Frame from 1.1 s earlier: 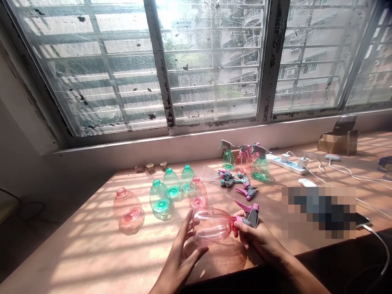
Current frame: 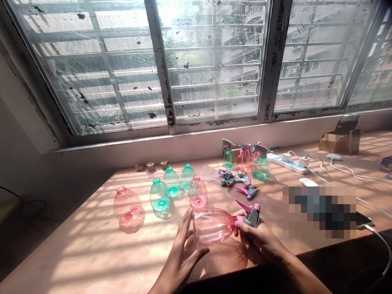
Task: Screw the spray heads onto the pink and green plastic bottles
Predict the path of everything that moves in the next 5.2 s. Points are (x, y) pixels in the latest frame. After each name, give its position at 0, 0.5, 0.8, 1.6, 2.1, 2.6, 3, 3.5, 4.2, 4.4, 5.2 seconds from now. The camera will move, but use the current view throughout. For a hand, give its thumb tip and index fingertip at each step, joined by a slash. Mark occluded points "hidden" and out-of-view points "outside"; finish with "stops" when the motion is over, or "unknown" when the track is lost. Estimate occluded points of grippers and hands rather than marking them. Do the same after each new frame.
left hand: (201, 244)/(191, 211) (201, 244)/(191, 212) (203, 249)/(190, 212) (206, 251)/(190, 212) (205, 248)/(192, 212) (204, 245)/(191, 211) (205, 247)/(192, 211) (204, 246)/(191, 210) (206, 250)/(192, 212) (205, 248)/(192, 211) (204, 247)/(190, 211)

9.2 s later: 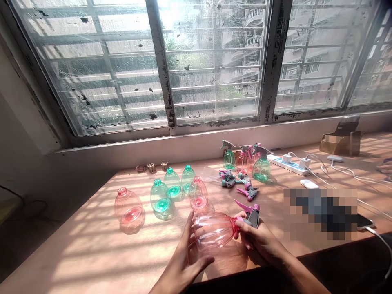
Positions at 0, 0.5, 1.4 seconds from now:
left hand: (206, 254)/(190, 213) (206, 253)/(190, 212) (203, 247)/(191, 212)

